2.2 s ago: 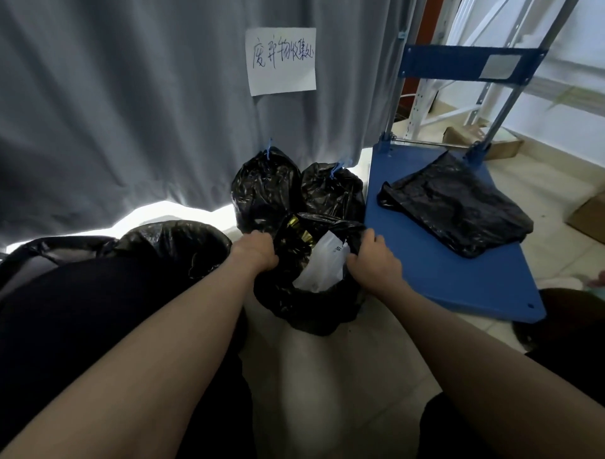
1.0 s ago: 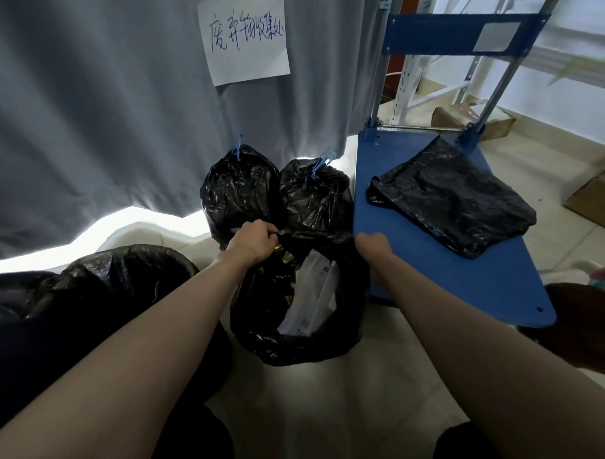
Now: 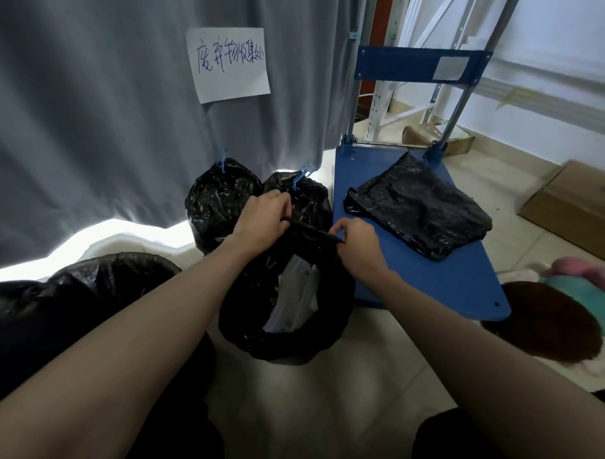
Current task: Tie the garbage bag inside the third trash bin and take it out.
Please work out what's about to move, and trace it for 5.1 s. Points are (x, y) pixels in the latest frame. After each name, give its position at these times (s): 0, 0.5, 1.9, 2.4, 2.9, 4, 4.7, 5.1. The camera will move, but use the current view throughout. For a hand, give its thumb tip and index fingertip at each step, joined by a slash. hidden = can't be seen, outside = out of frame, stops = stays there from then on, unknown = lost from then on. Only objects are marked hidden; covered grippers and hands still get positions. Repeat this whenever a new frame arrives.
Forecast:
left hand: (284, 221)/(287, 215) (272, 226)/(281, 212) (224, 242)/(225, 236) (233, 277)/(222, 255) (228, 286)/(222, 265) (281, 326)/(268, 320) (262, 294)/(268, 290) (268, 307)/(272, 287)
right hand: (341, 242)/(332, 238) (312, 221)/(308, 212) (330, 281)/(343, 268) (337, 302)/(348, 300) (341, 295)/(350, 282) (331, 303)/(333, 297) (315, 307)/(320, 314) (311, 298)/(315, 302)

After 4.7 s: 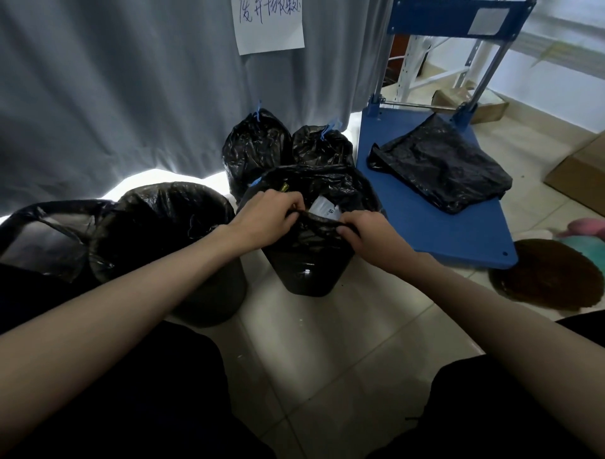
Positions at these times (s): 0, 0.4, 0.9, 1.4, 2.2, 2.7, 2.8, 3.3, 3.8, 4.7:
left hand: (295, 213)/(301, 211) (300, 224)/(304, 207) (287, 199)/(290, 200) (263, 258)/(270, 243) (253, 176)/(250, 177) (263, 161)/(264, 163) (262, 151)/(262, 157) (286, 137)/(282, 139) (285, 119)/(283, 124) (254, 191)/(256, 193)
right hand: (339, 226)/(343, 234) (337, 217)/(339, 222) (337, 213)/(338, 216) (347, 243)/(362, 250) (312, 242)/(342, 243) (324, 211)/(316, 210) (320, 201)/(315, 203) (305, 189)/(305, 175) (289, 178)/(294, 166) (311, 151)/(311, 154)

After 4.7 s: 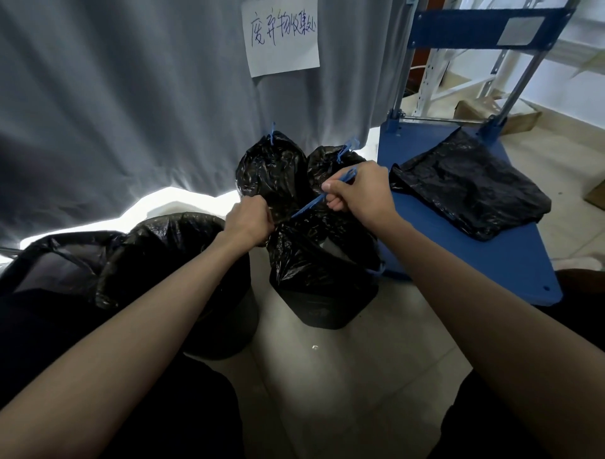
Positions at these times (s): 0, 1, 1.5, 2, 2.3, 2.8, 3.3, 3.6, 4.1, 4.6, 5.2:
black garbage bag with blue drawstring: (320, 256) (328, 260) (334, 263) (328, 258) (329, 258) (331, 265) (340, 262) (332, 263) stops
left hand: (266, 223)/(268, 225) (372, 257)/(360, 255) (365, 216)/(361, 220) (340, 175)/(342, 184) (349, 176)/(348, 183) (361, 243)/(338, 239) (335, 273)/(326, 274) (360, 226)/(342, 214) (346, 198)/(337, 203) (345, 179)/(333, 184) (368, 167)/(357, 170)
right hand: (327, 184)/(326, 188) (390, 255)/(366, 254) (358, 246)/(366, 245) (363, 246)/(370, 245) (366, 243)/(371, 238) (365, 198)/(355, 205) (380, 183)/(369, 191) (349, 187)/(339, 191) (353, 238)/(350, 231) (329, 225)/(325, 221) (345, 209)/(330, 223)

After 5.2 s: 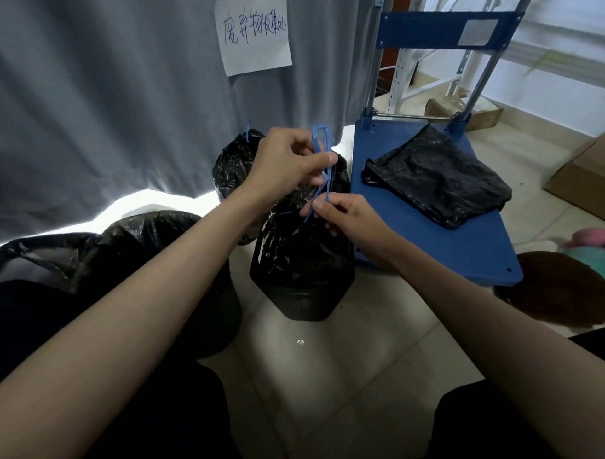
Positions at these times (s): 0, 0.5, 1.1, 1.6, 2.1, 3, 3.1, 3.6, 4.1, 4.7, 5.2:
black garbage bag with blue drawstring: (303, 250) (303, 250) (306, 247) (313, 254) (312, 265) (302, 269) stops
left hand: (335, 157)/(326, 161) (293, 206)/(281, 208) (285, 159)/(278, 168) (292, 114)/(291, 124) (306, 131)/(305, 140) (248, 200)/(243, 195) (240, 202)/(235, 196) (297, 238)/(290, 217) (294, 230)/(284, 215) (299, 218)/(292, 213) (275, 216)/(278, 226)
right hand: (316, 198)/(303, 213) (323, 199)/(317, 215) (329, 191)/(317, 202) (320, 185)/(307, 194) (285, 207)/(271, 212) (289, 209)/(285, 228) (289, 211)/(284, 227) (288, 215)/(292, 221) (292, 208)/(295, 216) (299, 212)/(300, 219) (280, 203)/(286, 211)

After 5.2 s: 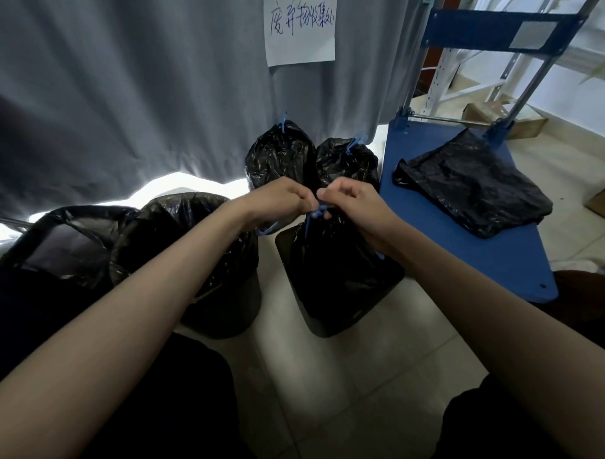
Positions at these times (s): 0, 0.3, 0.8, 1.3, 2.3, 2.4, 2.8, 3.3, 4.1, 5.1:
left hand: (311, 206)/(314, 216) (307, 202)/(310, 217) (306, 206)/(311, 213) (301, 207)/(288, 212) (284, 217)/(283, 217) (288, 209)/(285, 210) (308, 208)/(309, 203) (321, 195)/(314, 182) (263, 230)/(261, 226) (316, 222)/(308, 222)
right hand: (318, 193)/(324, 202) (309, 208)/(314, 210) (324, 201)/(332, 213) (338, 212)/(356, 220) (345, 189)/(317, 202) (341, 193)/(316, 202) (335, 192)/(325, 203) (308, 205)/(303, 214) (327, 207)/(323, 220) (330, 203)/(323, 213)

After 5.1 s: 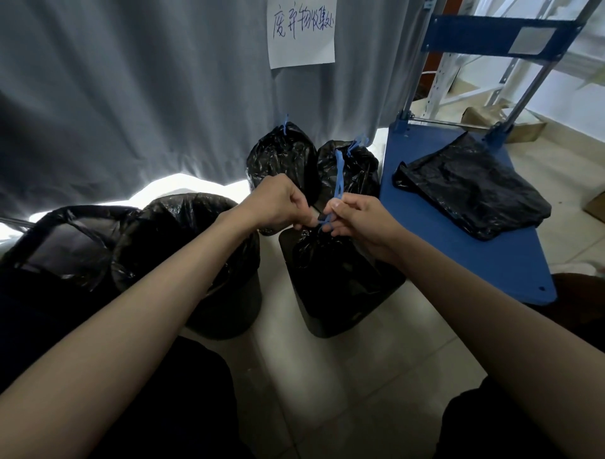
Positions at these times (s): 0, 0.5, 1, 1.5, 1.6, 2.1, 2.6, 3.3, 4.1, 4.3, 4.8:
left hand: (318, 223)/(310, 223) (327, 235)/(321, 222) (330, 227)/(327, 226) (342, 215)/(335, 220) (342, 220)/(336, 222) (309, 229)/(314, 236) (312, 224)/(308, 235) (295, 212)/(297, 219) (329, 236)/(316, 237) (319, 223)/(315, 228) (311, 220)/(308, 225)
right hand: (332, 204)/(324, 214) (323, 211)/(321, 218) (329, 208)/(329, 218) (334, 213)/(330, 222) (333, 214)/(332, 224) (320, 222)/(323, 224) (310, 234)/(321, 236) (327, 259)/(330, 259) (336, 233)/(338, 230) (345, 222)/(343, 226) (395, 255)/(401, 257)

